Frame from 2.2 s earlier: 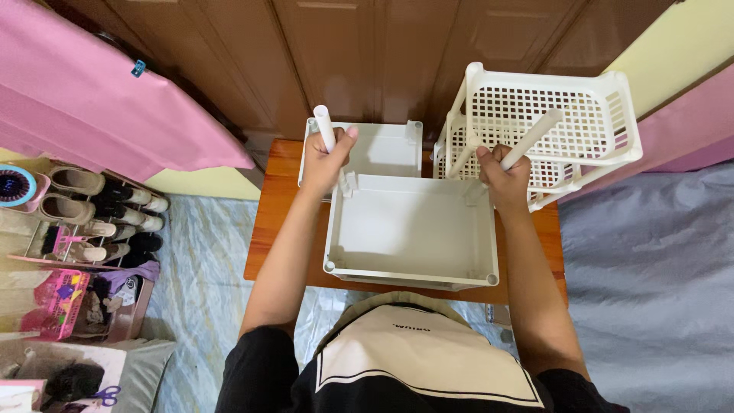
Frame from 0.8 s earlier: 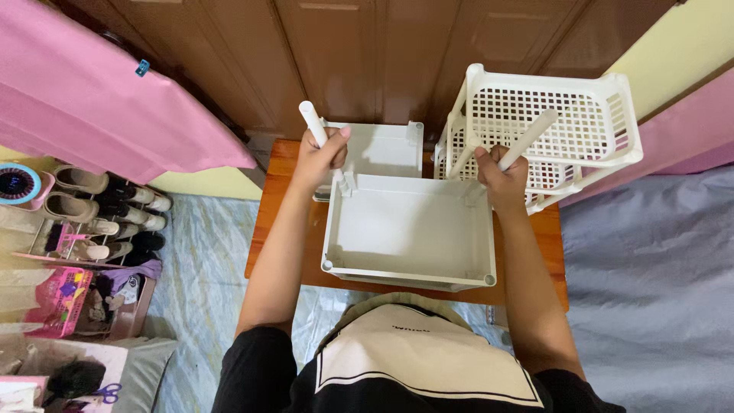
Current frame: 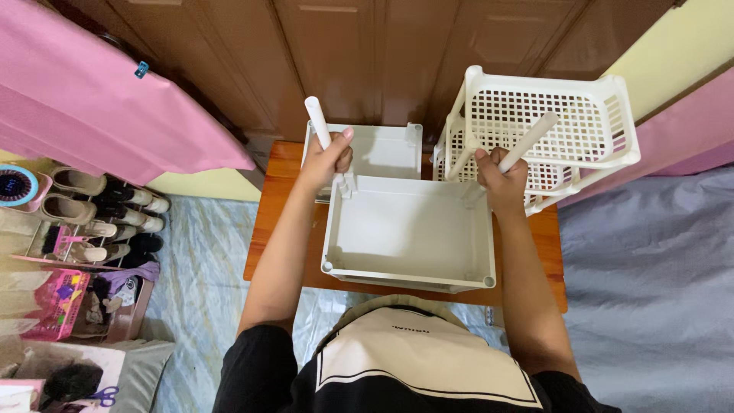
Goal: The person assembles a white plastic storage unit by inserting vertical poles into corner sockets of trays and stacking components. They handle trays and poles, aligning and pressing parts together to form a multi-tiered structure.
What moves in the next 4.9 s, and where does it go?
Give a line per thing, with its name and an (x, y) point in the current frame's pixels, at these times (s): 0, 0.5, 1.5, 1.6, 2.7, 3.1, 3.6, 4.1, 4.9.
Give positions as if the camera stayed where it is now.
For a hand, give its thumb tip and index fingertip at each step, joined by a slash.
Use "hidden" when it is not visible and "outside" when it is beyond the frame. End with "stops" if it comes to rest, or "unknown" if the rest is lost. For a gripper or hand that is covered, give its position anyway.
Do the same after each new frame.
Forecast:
white plastic pole: (329, 146) (331, 142) (346, 134) stops
white plastic pole: (512, 157) (517, 156) (529, 159) stops
white plastic pole: hidden hidden hidden hidden (353, 157) (344, 141) (381, 159) (392, 159) (331, 126)
left hand: (348, 130)/(333, 155) (342, 127)/(338, 154) (367, 181)/(371, 179) (369, 182)/(372, 179) (356, 165)/(348, 167) (344, 151)/(337, 151) (377, 172)/(372, 167) (386, 185)/(389, 177) (335, 139)/(332, 144)
right hand: (479, 152)/(499, 176) (483, 151)/(501, 175) (493, 155)/(514, 178) (493, 155)/(513, 177) (494, 155)/(514, 177) (494, 155)/(513, 177) (497, 156)/(516, 177) stops

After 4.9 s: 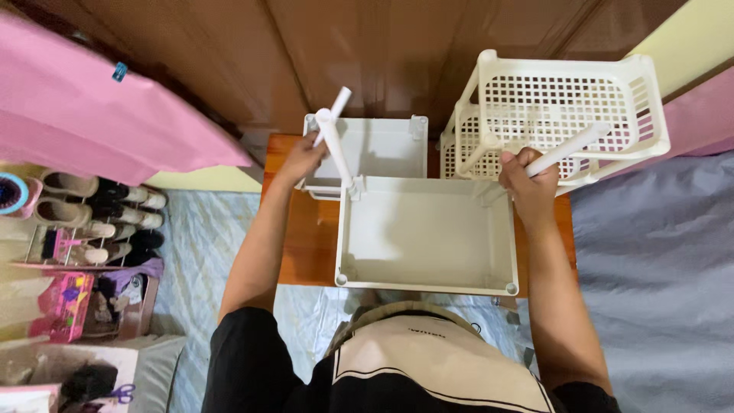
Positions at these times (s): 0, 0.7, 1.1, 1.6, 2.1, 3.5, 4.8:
white plastic pole: (327, 124) (283, 165) (285, 180) (352, 210) (426, 238) (570, 230) (550, 276)
left hand: (331, 138)/(329, 143) (273, 162)/(295, 175) (275, 184)/(299, 191) (343, 225)/(365, 229) (408, 254)/(427, 264) (353, 217)/(336, 183) (344, 227)/(332, 191)
right hand: (508, 159)/(523, 178) (507, 163)/(522, 144) (549, 172)/(601, 158) (504, 192)/(509, 170) (451, 201)/(440, 189) (565, 218)/(557, 242) (510, 270)/(520, 289)

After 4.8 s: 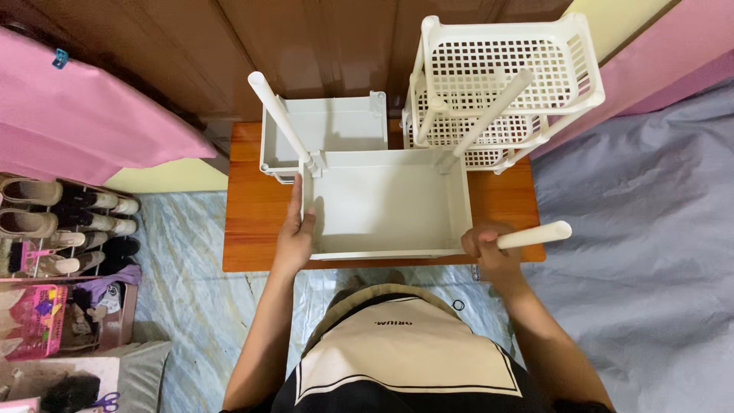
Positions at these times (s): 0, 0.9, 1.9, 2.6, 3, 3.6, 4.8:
white plastic tray unit: (385, 203) (385, 205) (387, 204) (386, 204) (390, 205) (387, 198) (417, 205)
white plastic pole: (282, 119) (282, 119) (282, 119) (282, 119) (282, 119) (282, 119) (317, 125)
white plastic pole: (490, 117) (490, 117) (490, 117) (490, 117) (490, 117) (490, 117) (529, 115)
white plastic pole: (518, 239) (518, 251) (523, 248) (525, 236) (525, 240) (531, 232) (590, 246)
left hand: (313, 210)/(297, 175) (312, 214)/(298, 176) (316, 213)/(301, 176) (316, 214)/(300, 175) (319, 213)/(303, 175) (322, 208)/(300, 170) (358, 228)/(341, 192)
right hand: (478, 235)/(490, 255) (484, 241)/(481, 263) (489, 230)/(483, 254) (487, 231)/(488, 251) (488, 218)/(485, 248) (463, 188)/(455, 172) (501, 194)/(493, 182)

